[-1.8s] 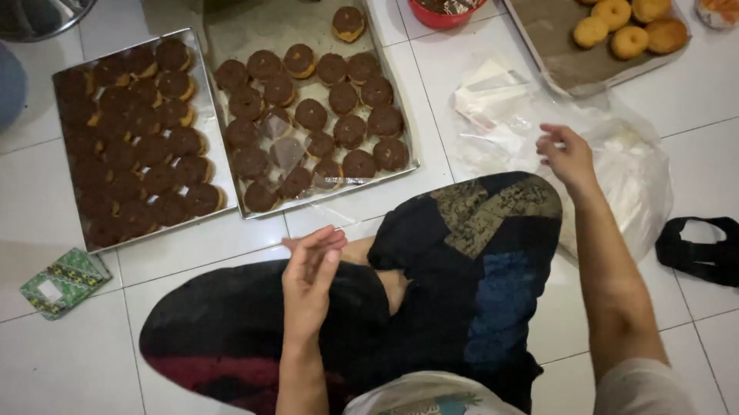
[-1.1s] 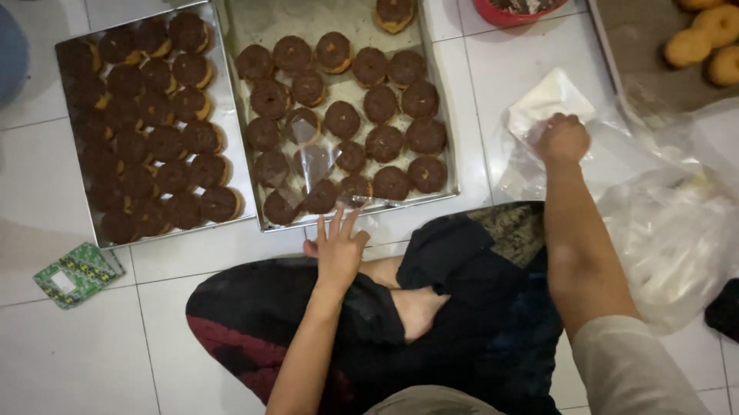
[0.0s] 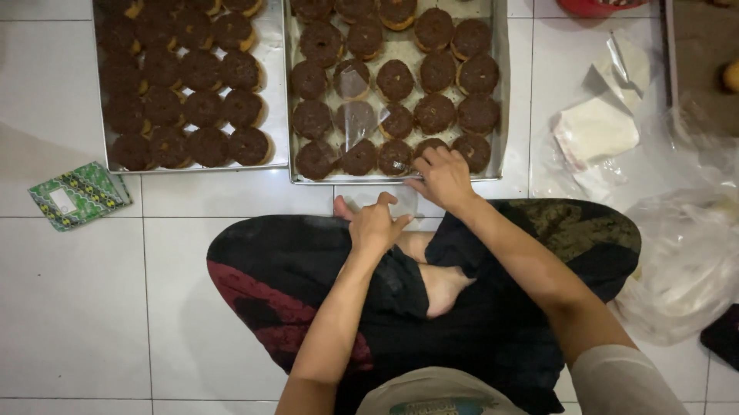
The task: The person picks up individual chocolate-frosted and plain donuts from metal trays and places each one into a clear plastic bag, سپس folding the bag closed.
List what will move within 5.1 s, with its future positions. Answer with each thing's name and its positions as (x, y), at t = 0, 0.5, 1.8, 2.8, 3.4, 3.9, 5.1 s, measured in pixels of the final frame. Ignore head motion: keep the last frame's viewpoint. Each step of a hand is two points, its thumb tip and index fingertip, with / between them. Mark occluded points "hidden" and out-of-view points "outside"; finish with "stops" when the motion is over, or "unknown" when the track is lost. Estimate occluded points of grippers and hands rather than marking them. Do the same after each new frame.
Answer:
small clear plastic bag: (375, 156) (364, 149) (330, 174) (518, 163) (591, 126) hidden hidden
large translucent bag of supplies: (681, 265) (681, 265) (681, 265) (681, 265) (681, 265) (689, 253) (718, 273)
left hand: (406, 219)/(390, 206) (349, 179)/(359, 174) (317, 176)/(321, 167) (494, 202)/(487, 183) (609, 173)/(624, 145) (617, 301)/(646, 274) (629, 282)/(624, 279)
right hand: (408, 180)/(419, 168) (412, 172)/(420, 169) (351, 183)/(356, 179) (671, 178)/(678, 174) (701, 245)/outside outside (651, 282)/(660, 268)

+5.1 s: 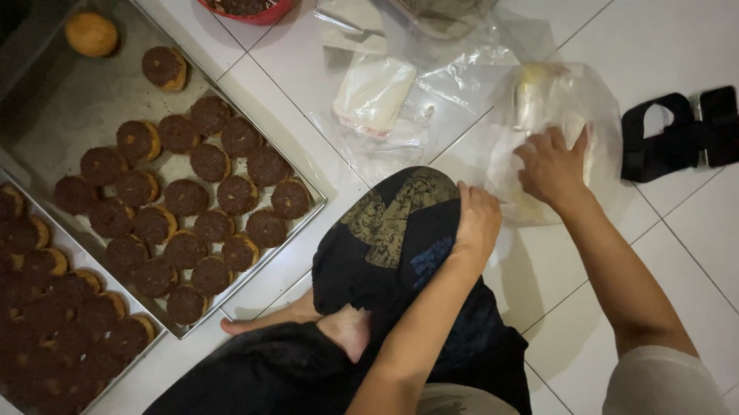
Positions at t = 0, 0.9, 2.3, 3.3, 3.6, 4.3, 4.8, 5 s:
stack of clear plastic bags: (374, 95) (383, 105) (397, 106) stops
large translucent bag of supplies: (552, 141) (556, 149) (551, 151) (523, 161) (523, 156) (521, 163) (525, 158) (526, 158)
left hand: (487, 206)/(485, 203) (399, 182)/(391, 171) (474, 206)/(479, 160) (503, 208)/(501, 173) (507, 225)/(532, 215) (490, 181)/(489, 173) (514, 192)/(512, 161) (519, 202)/(508, 159)
right hand: (525, 173)/(525, 155) (395, 107)/(390, 97) (584, 171)/(600, 169) (550, 193)/(592, 141) (550, 183)/(523, 166) (552, 168)/(560, 141) (507, 171)/(519, 133) (513, 165)/(510, 153)

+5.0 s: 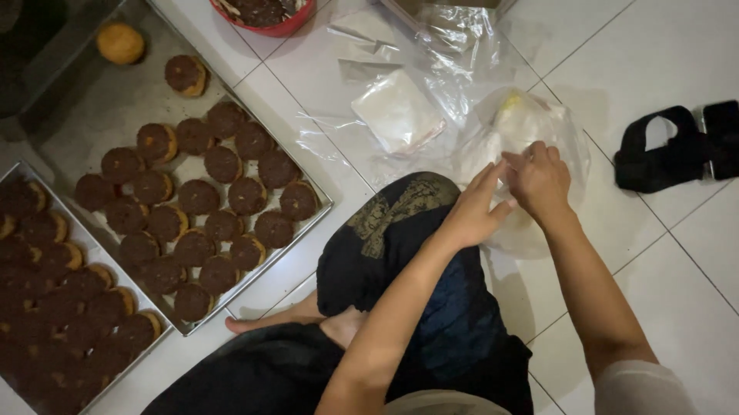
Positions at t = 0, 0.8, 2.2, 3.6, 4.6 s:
small clear plastic bag: (326, 136) (326, 136) (289, 158) (342, 166) (279, 258)
stack of clear plastic bags: (397, 111) (372, 120) (376, 115) (364, 139) (329, 237)
clear plastic wrapper: hidden (427, 132) (428, 115) (433, 109) (394, 133)
left hand: (512, 200)/(502, 160) (374, 200)/(374, 186) (255, 163)/(250, 147) (339, 107)/(315, 83) (247, 272)/(241, 262)
right hand: (510, 168)/(506, 156) (413, 122)/(415, 121) (361, 159)/(368, 117) (379, 141)/(394, 104) (360, 216)/(352, 216)

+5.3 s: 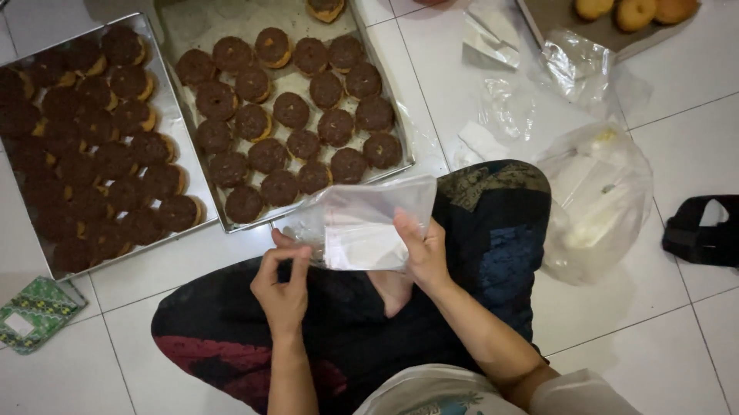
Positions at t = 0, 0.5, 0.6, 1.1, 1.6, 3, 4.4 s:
small clear plastic bag: (318, 225) (338, 266) (344, 283) (337, 284) (283, 243) (327, 285) (330, 205)
stack of clear plastic bags: (375, 225) (384, 260) (384, 275) (382, 267) (407, 209) (449, 117) (449, 117)
left hand: (308, 247)/(304, 251) (351, 290)/(333, 280) (357, 289)/(340, 281) (331, 284)/(328, 281) (239, 258)/(251, 254) (296, 271)/(293, 262) (271, 214)/(268, 207)
right hand: (399, 214)/(397, 223) (413, 260)/(416, 276) (412, 277)/(417, 291) (404, 271)/(404, 272) (430, 210)/(431, 208) (356, 226)/(363, 191) (478, 121)/(481, 108)

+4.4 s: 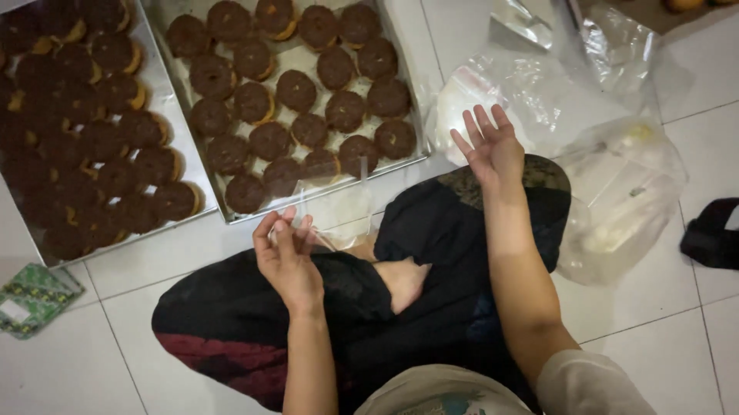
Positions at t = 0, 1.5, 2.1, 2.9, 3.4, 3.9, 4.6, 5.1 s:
small clear plastic bag: (337, 213) (424, 263) (405, 245) (398, 229) (348, 196) (356, 268) (305, 258) (307, 238)
left hand: (274, 224)/(270, 214) (398, 219)/(387, 172) (361, 196)/(359, 202) (341, 195)/(342, 191) (300, 196)/(302, 193) (349, 273)/(342, 261) (292, 222)/(307, 222) (294, 207)/(310, 212)
right hand: (494, 123)/(498, 108) (494, 129)/(492, 83) (455, 143)/(456, 148) (553, 104)/(552, 121) (403, 169)/(371, 163) (373, 253)/(366, 236) (304, 259)/(288, 238) (296, 240)/(295, 239)

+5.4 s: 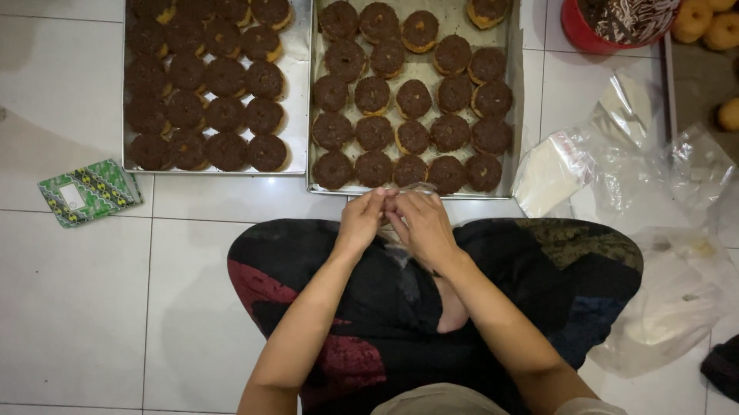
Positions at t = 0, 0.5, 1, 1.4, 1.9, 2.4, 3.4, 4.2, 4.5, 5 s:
chocolate-frosted donut: (492, 134) (492, 134) (492, 134) (492, 134) (492, 134) (492, 134) (492, 134) (492, 134) (486, 147) (440, 181)
small clear plastic bag: (398, 213) (395, 209) (402, 224) (392, 230) (404, 213) (419, 218) (331, 200) (338, 200) (339, 195) (341, 176)
left hand: (387, 190)/(395, 196) (377, 182)/(389, 182) (387, 189)/(389, 187) (397, 207)/(398, 194) (392, 199)/(399, 202) (441, 260)/(437, 259) (266, 177)/(281, 161) (277, 174)/(295, 162) (282, 171)/(299, 159) (278, 169)/(293, 152)
right hand: (386, 212)/(393, 212) (390, 211)/(395, 196) (411, 205)/(406, 199) (384, 247)/(389, 228) (393, 224)/(392, 221) (399, 249)/(385, 191) (505, 135)/(517, 114) (505, 137)/(496, 132) (506, 140)/(507, 124) (462, 187)/(468, 164)

